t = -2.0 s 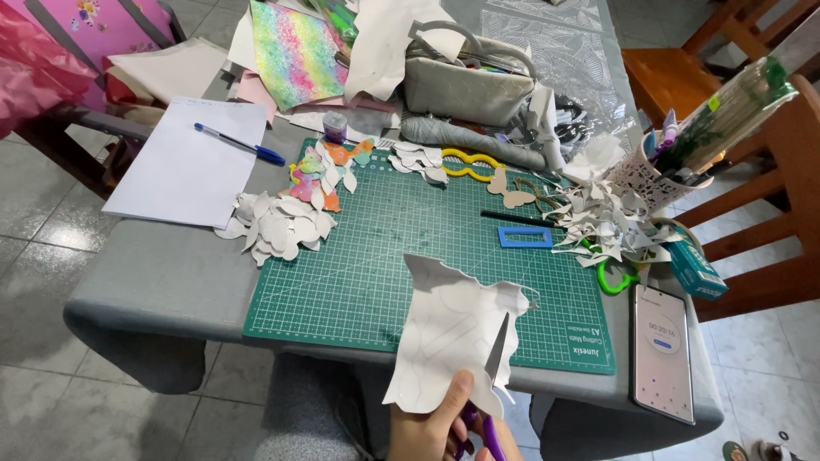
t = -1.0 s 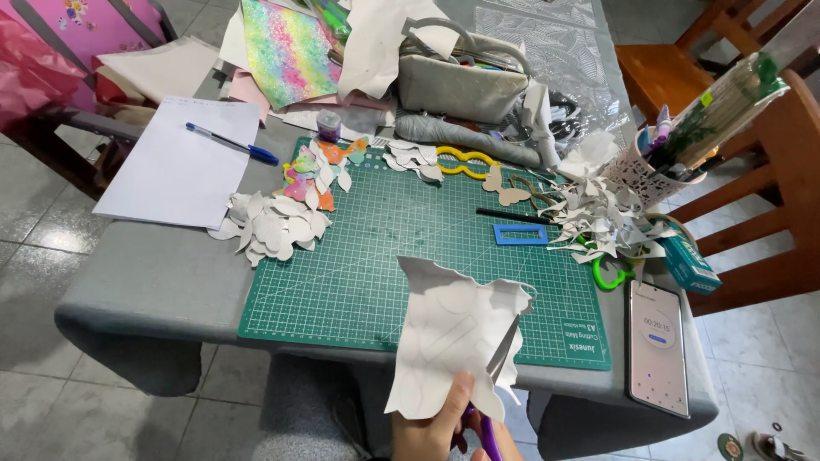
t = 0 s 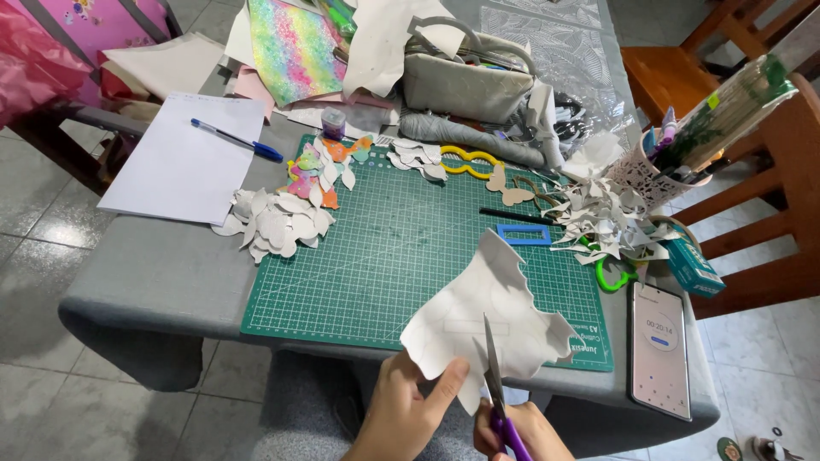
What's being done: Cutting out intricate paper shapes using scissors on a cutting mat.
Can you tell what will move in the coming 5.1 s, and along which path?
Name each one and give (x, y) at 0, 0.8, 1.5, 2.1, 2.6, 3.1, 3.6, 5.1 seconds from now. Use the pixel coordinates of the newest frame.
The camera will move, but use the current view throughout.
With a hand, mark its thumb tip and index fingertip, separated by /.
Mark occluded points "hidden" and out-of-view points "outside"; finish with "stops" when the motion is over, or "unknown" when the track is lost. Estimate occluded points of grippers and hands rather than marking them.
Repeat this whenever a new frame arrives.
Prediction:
purple-handled scissors: (496, 397) (495, 392) (492, 392) (488, 382) (477, 382) (482, 379) (490, 382) (499, 383)
white paper sheet with traced shapes: (482, 325) (491, 325) (501, 341) (522, 338) (529, 353) (533, 357) (538, 366) (531, 343)
left hand: (463, 366)/(459, 375) (465, 361)/(436, 372) (460, 365)/(443, 377) (468, 347)/(464, 341) (468, 334)/(470, 345) (466, 338)/(468, 346) (470, 345)/(472, 353) (474, 344)/(476, 347)
right hand: (493, 457)/(500, 450) (495, 444)/(502, 443) (499, 460)/(516, 452) (452, 429)/(475, 436) (450, 436)/(449, 421) (467, 444)/(476, 430) (488, 456)/(479, 426) (497, 445)/(503, 432)

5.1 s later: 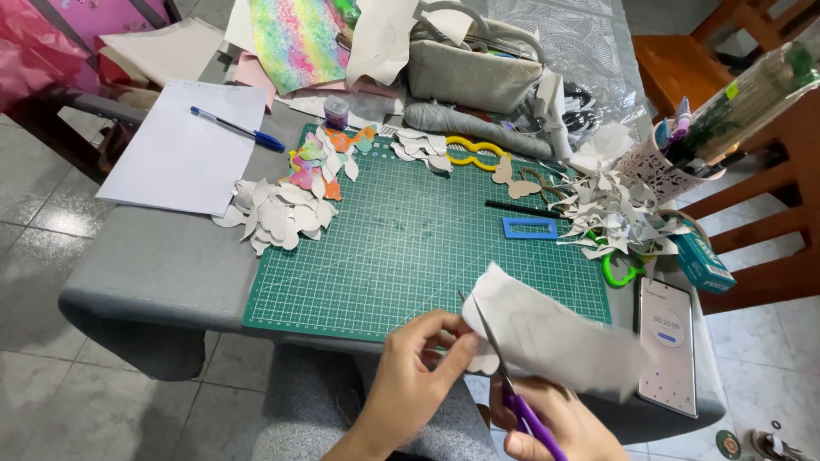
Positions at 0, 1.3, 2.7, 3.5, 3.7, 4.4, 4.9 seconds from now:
purple-handled scissors: (504, 378) (487, 377) (494, 364) (495, 363) stops
white paper sheet with traced shapes: (538, 338) (521, 305) (493, 299) (493, 306) (495, 309) (504, 322) (502, 329)
left hand: (480, 339)/(481, 341) (486, 343)/(481, 350) (471, 331)/(484, 362) (481, 332)/(496, 332) (479, 331)/(481, 352) (483, 337)/(476, 360) (480, 337)/(443, 355)
right hand: (503, 441)/(507, 427) (467, 424)/(478, 423) (482, 435)/(465, 418) (483, 430)/(462, 431) (482, 428)/(479, 430) (492, 428)/(495, 425) (499, 433)/(515, 423)

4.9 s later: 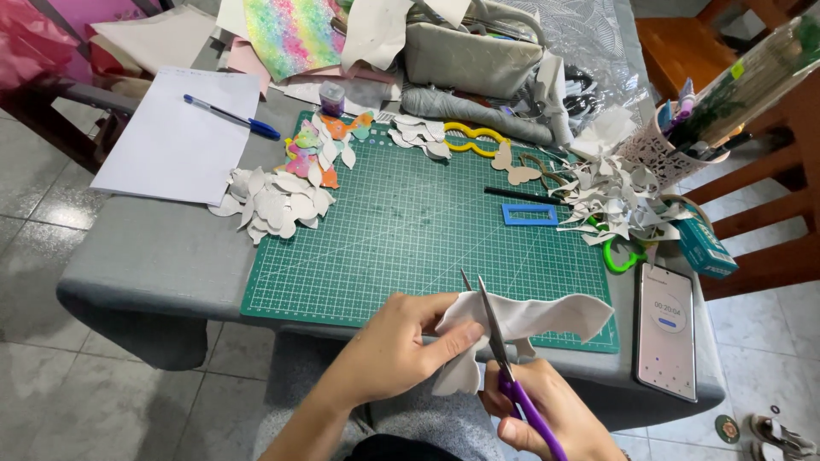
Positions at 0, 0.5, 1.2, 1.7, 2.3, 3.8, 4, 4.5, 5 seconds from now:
purple-handled scissors: (501, 356) (492, 342) (490, 344) (492, 342) (494, 341) (485, 345) stops
white paper sheet with traced shapes: (502, 320) (504, 305) (503, 312) (497, 301) (484, 299) (491, 303) (485, 304) (483, 304) (476, 306)
left hand: (479, 329)/(443, 347) (461, 298)/(459, 302) (456, 300)/(461, 312) (464, 304)/(454, 320) (462, 299)/(460, 314) (471, 303)/(462, 319) (466, 306)/(459, 320) (461, 303)/(457, 319) (456, 305)/(452, 325)
right hand: (499, 424)/(515, 414) (467, 400)/(474, 394) (470, 402)/(477, 395) (481, 407)/(477, 381) (485, 409)/(496, 393) (488, 416)/(463, 388) (476, 419)/(443, 378) (474, 412)/(456, 387) (473, 414)/(479, 396)

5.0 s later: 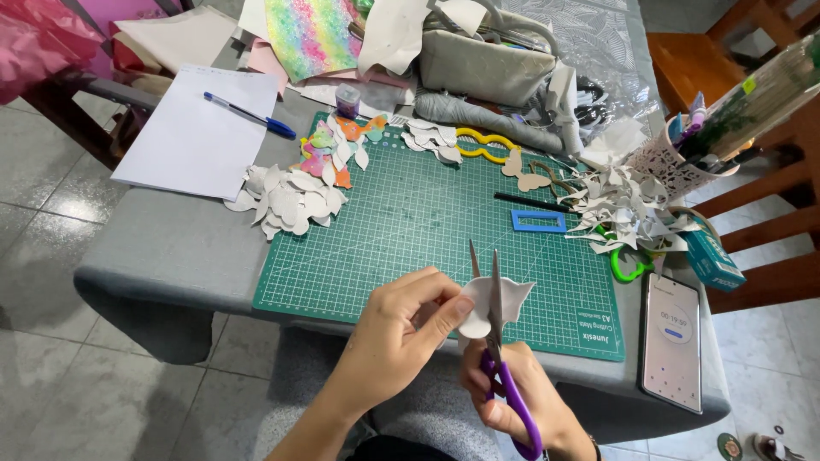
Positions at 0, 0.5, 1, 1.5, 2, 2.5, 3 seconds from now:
white paper sheet with traced shapes: (488, 305) (481, 315) (476, 324) (489, 311) stops
left hand: (469, 304)/(464, 323) (467, 309)/(452, 328) (468, 314)/(451, 327) (480, 300)/(476, 313) (479, 307)/(479, 313) stops
right hand: (484, 410)/(487, 395) (496, 421)/(513, 404) (503, 418)/(528, 400) (490, 406)/(472, 385) (477, 407)/(438, 361) (481, 403)/(452, 376) (482, 396)/(482, 391)

